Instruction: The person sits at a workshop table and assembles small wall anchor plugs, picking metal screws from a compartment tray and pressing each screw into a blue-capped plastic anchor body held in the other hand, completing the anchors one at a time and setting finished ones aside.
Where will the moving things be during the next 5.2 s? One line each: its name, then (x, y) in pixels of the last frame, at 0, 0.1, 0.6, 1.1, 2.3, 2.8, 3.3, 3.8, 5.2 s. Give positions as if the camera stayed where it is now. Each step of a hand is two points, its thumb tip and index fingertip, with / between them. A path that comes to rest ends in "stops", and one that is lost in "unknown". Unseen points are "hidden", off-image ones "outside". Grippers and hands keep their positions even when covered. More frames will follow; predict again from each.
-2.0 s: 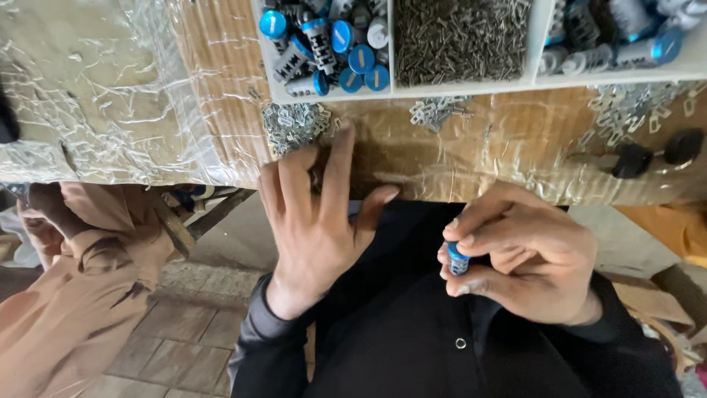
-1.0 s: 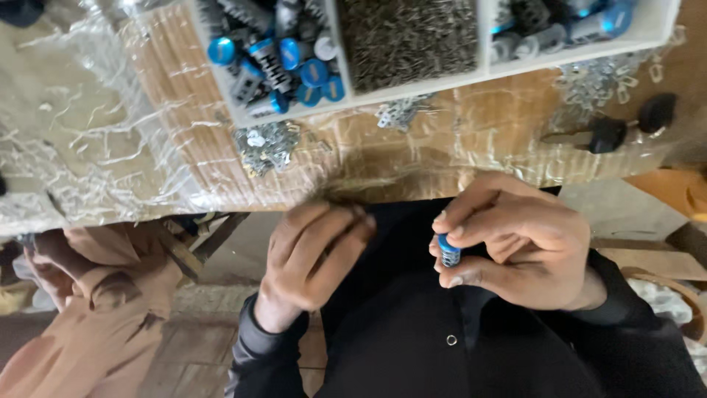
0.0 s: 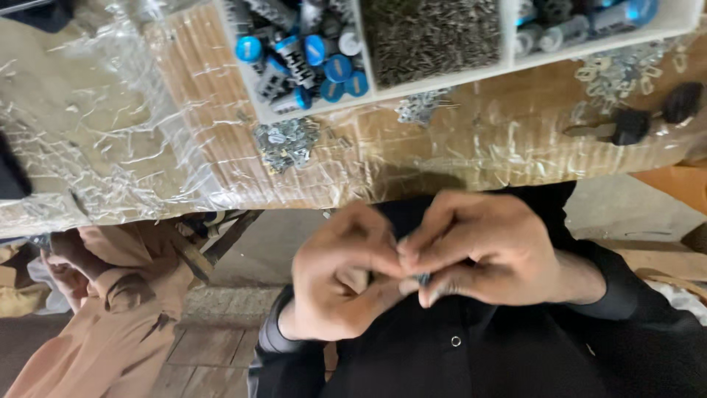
blue-capped grey slotted cylinder: (421, 276) (416, 258) (503, 233) (501, 231) (525, 234) (470, 230) (485, 255) (457, 237) (442, 254)
left hand: (413, 285)/(412, 252) (408, 261)/(399, 225) (373, 201)/(366, 208) (373, 204)/(376, 208) (444, 198)/(436, 162) (439, 270)/(434, 266) (461, 270)/(456, 224) (398, 256)/(392, 261) (410, 254)/(387, 252)
right hand: (429, 289)/(415, 259) (428, 277)/(417, 245) (504, 259)/(512, 215) (501, 253)/(508, 210) (525, 253)/(531, 215) (479, 256)/(479, 208) (493, 285)/(490, 237) (462, 256)/(462, 214) (462, 247)/(451, 219)

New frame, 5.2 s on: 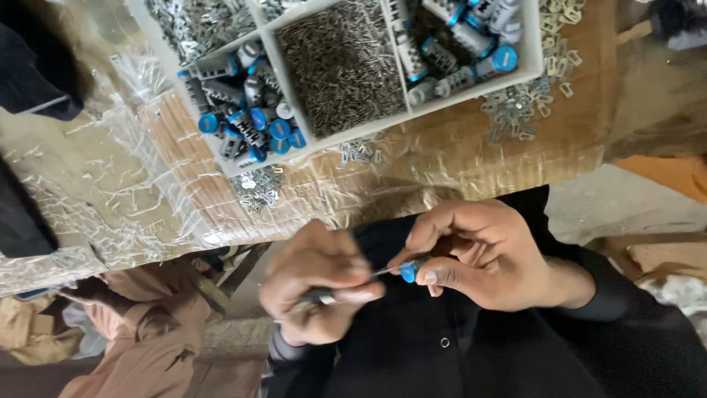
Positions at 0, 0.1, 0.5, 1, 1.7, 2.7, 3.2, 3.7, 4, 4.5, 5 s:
blue-capped grey slotted cylinder: (411, 271) (411, 262) (424, 267) (438, 290) hidden hidden hidden hidden hidden hidden hidden
blue-capped grey slotted cylinder: hidden hidden hidden hidden hidden (400, 7) outside (402, 48) (402, 68) (395, 69) (401, 14)
thin metal pick tool: (348, 286) (356, 293) (350, 297) (388, 333) hidden hidden hidden hidden hidden hidden hidden
left hand: (377, 275)/(352, 275) (392, 288)/(375, 283) (396, 295)/(374, 282) (409, 328)/(437, 318) (331, 42)/(336, 20) (379, 64)/(351, 57) (362, 61)/(355, 43) (368, 82)/(347, 66) (357, 87)/(341, 72) (358, 83)/(337, 73) (363, 54)/(352, 32)
right hand: (428, 263)/(417, 238) (431, 267)/(422, 242) (445, 269)/(437, 246) (447, 306)/(432, 260) outside (404, 22)/outside (424, 33)/outside (415, 63)/outside (413, 91)/(417, 29) (422, 93)/(408, 53) (395, 59)/outside

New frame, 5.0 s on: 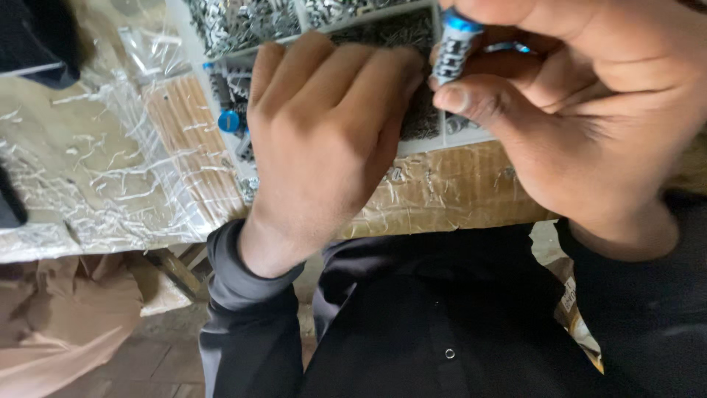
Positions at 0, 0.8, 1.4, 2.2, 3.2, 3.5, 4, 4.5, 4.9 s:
blue-capped grey slotted cylinder: (454, 48) (442, 90) (441, 88) (444, 69) (435, 84) (436, 91) (444, 58) (445, 97) (432, 34)
left hand: (401, 75)/(399, 55) (404, 116)/(376, 92) (392, 111)/(362, 101) (418, 105)/(395, 90) (400, 111)/(377, 84) (392, 115)/(371, 101) (396, 81)/(391, 65) (396, 117)/(374, 106) (390, 77)/(393, 59)
right hand: (437, 87)/(459, 2) (451, 109)/(472, 60) (452, 105)/(476, 51) (459, 101)/(475, 42) (442, 93)/(461, 44) (440, 99)/(453, 60) (451, 92)/(460, 22) (431, 108)/(455, 82) (431, 93)/(449, 62)

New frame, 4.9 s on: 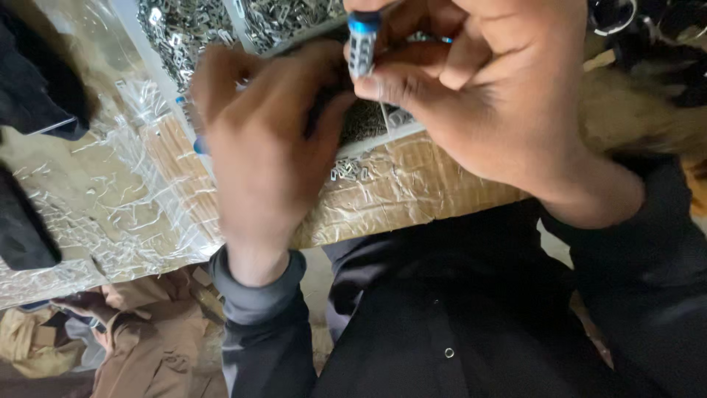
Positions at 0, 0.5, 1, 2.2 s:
blue-capped grey slotted cylinder: (361, 44) (360, 78) (373, 99) (525, 248)
left hand: (335, 87)/(329, 72) (323, 99)/(306, 94) (336, 118)/(323, 117) (456, 74)/(476, 68)
right hand: (374, 96)/(381, 66) (381, 90)/(379, 48) (370, 96)/(391, 67) (512, 265)/(530, 237)

